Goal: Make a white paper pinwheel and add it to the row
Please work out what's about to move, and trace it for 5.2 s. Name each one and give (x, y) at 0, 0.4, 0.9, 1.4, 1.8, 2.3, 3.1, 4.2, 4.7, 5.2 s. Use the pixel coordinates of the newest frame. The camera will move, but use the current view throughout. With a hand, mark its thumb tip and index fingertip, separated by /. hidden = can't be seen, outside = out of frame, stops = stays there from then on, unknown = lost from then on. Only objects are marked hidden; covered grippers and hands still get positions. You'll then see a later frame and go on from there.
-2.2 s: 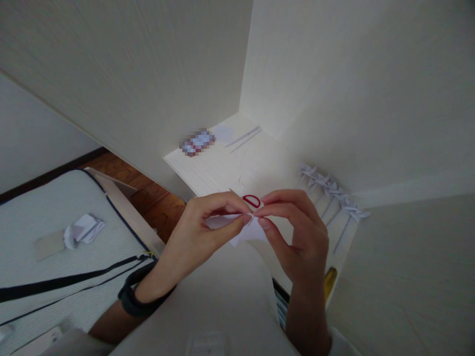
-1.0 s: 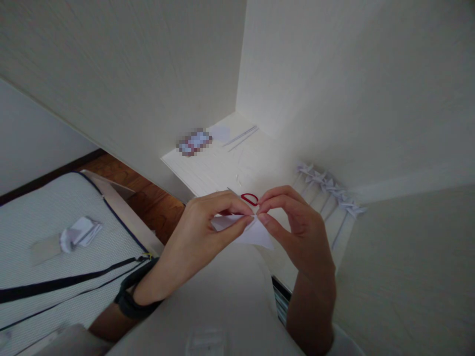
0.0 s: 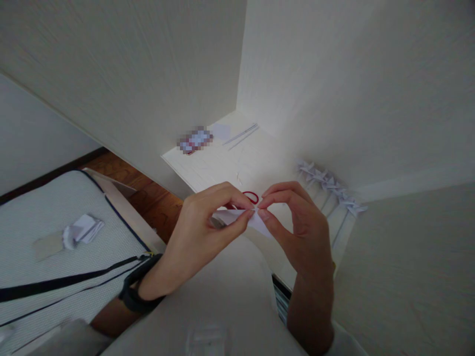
white paper square with diagonal slits: (249, 220) (245, 212) (245, 215) (257, 224) (259, 270) (260, 262) (262, 260) (222, 247) (221, 237) (221, 239)
left hand: (248, 210)/(252, 215) (251, 208)/(257, 211) (252, 209)/(262, 215) (255, 213)/(257, 219) (270, 220)/(256, 223) (270, 224)/(254, 220) (267, 222)/(255, 209) (260, 205)/(256, 209) (258, 205)/(252, 209) (253, 202)/(252, 207)
right hand: (260, 208)/(260, 209) (262, 207)/(262, 208) (263, 209)/(264, 210) (280, 205)/(275, 213) (262, 216)/(264, 218) (262, 225)/(264, 219) (265, 214)/(268, 216) (256, 195)/(254, 194) unknown

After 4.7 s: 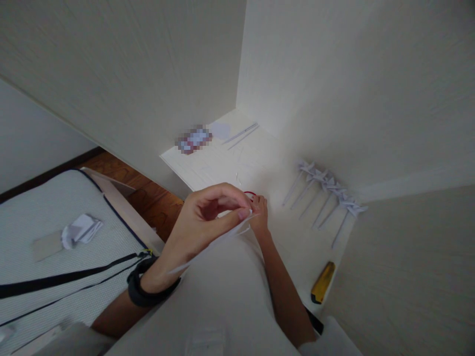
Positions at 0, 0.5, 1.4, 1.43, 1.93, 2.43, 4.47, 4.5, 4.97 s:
white paper square with diagonal slits: (219, 242) (218, 244) (214, 250) (215, 249) (214, 247) (214, 246) (248, 230) stops
left hand: (257, 209)/(251, 213) (252, 206)/(250, 211) (252, 208)/(253, 211) (253, 208)/(253, 211) (251, 208)/(252, 212) (247, 206)/(248, 210) (254, 206)/(250, 203) stops

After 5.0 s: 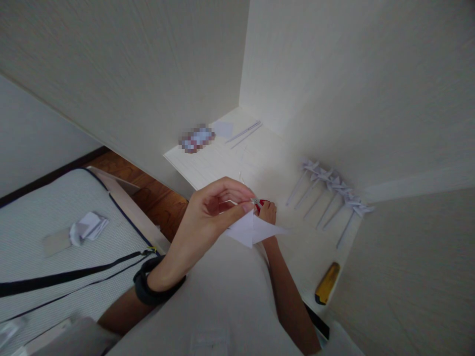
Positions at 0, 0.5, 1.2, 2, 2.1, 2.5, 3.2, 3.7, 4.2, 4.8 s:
white paper square with diagonal slits: (252, 228) (248, 225) (252, 219) (255, 235) (255, 232) (253, 235) (250, 242) (250, 240) (251, 241) (253, 237)
left hand: (258, 204)/(254, 201) (245, 194)/(241, 187) (245, 198)/(241, 188) (255, 212)/(253, 215) (256, 211)/(255, 214) (258, 207)/(256, 212) (259, 208)/(257, 216) (262, 211)/(262, 214) (259, 212)/(261, 218) (257, 212)/(259, 214)
right hand: (256, 203)/(260, 197) (255, 199)/(253, 195) (275, 197)/(275, 199) (263, 204)/(264, 206) (263, 204)/(264, 207) (262, 207)/(262, 207) (266, 210)/(260, 211) (264, 213)/(259, 214) (267, 214)/(256, 218) (265, 208)/(262, 210)

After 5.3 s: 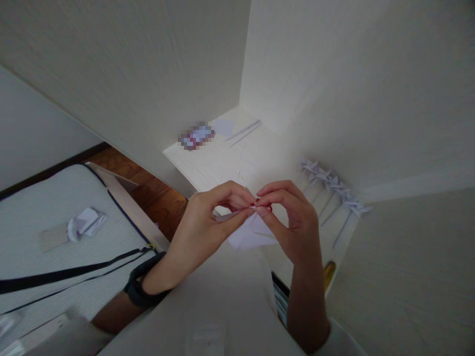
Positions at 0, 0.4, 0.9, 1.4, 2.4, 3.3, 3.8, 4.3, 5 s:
white paper square with diagonal slits: (249, 229) (248, 232) (248, 225) (244, 216) (261, 257) (267, 243) (255, 260) (254, 260) (261, 255)
left hand: (255, 209)/(255, 208) (255, 208)/(254, 206) (252, 207)/(252, 208) (249, 206)/(251, 208) (258, 219)/(253, 222) (261, 213)/(254, 210) (259, 215)/(253, 207) (257, 214)/(258, 209) (260, 213)/(256, 211)
right hand: (256, 206)/(257, 209) (255, 204)/(257, 209) (260, 206)/(257, 208) (259, 205)/(258, 206) (279, 205)/(275, 213) (259, 218)/(259, 212) (262, 218)/(261, 213) (259, 209)/(263, 213) (258, 204)/(257, 212)

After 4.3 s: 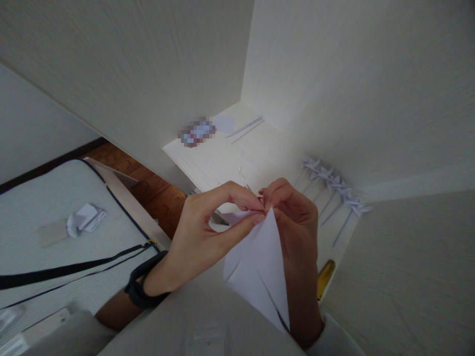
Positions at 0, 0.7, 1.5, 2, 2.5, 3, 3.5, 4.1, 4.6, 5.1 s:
white paper square with diagonal slits: (258, 262) (265, 258) (263, 256) (266, 261) (261, 270) (241, 258) (247, 236) (243, 236) stops
red-handled scissors: (252, 193) (252, 193) (252, 193) (252, 193) (252, 193) (252, 193) (254, 197) (273, 181) (280, 224) (271, 224)
left hand: (261, 214)/(262, 210) (264, 213)/(260, 212) (262, 214)/(257, 214) (267, 222)/(262, 225) (264, 218)/(261, 223) (250, 214)/(253, 219) (250, 207)/(257, 213) (247, 213)/(257, 217) (240, 213)/(253, 218) (234, 212)/(250, 217)
right hand: (263, 209)/(267, 214) (262, 204)/(261, 212) (260, 208)/(263, 213) (264, 218)/(267, 224) (260, 213)/(262, 223) (272, 187)/(271, 190) (257, 202)/(261, 197) (268, 187)/(270, 186) (259, 224)/(282, 206) (256, 224)/(277, 212)

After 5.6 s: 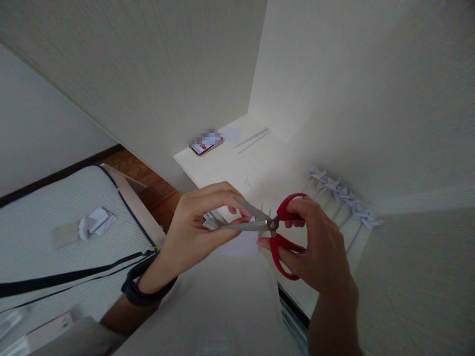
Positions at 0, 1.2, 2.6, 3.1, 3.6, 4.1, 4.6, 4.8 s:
white paper square with diagonal slits: (242, 240) (241, 244) (240, 232) (238, 225) (238, 220) (244, 221) (247, 226) (247, 229)
red-handled scissors: (272, 224) (276, 231) hidden (252, 250) (253, 252) (264, 212) (268, 214) (268, 215)
left hand: (249, 218)/(255, 224) (255, 219)/(255, 223) (247, 203)/(242, 206) (246, 201)/(242, 205) (244, 200)/(238, 202) (247, 208)/(249, 206) (240, 215)/(247, 214) (237, 217)/(246, 217)
right hand: (265, 230)/(282, 219) (269, 234)/(286, 218) (288, 283)/(269, 228) (242, 290)/(247, 231) (242, 287)/(249, 229) (257, 223)/(275, 210) (270, 221)/(280, 211) (271, 222)/(282, 214)

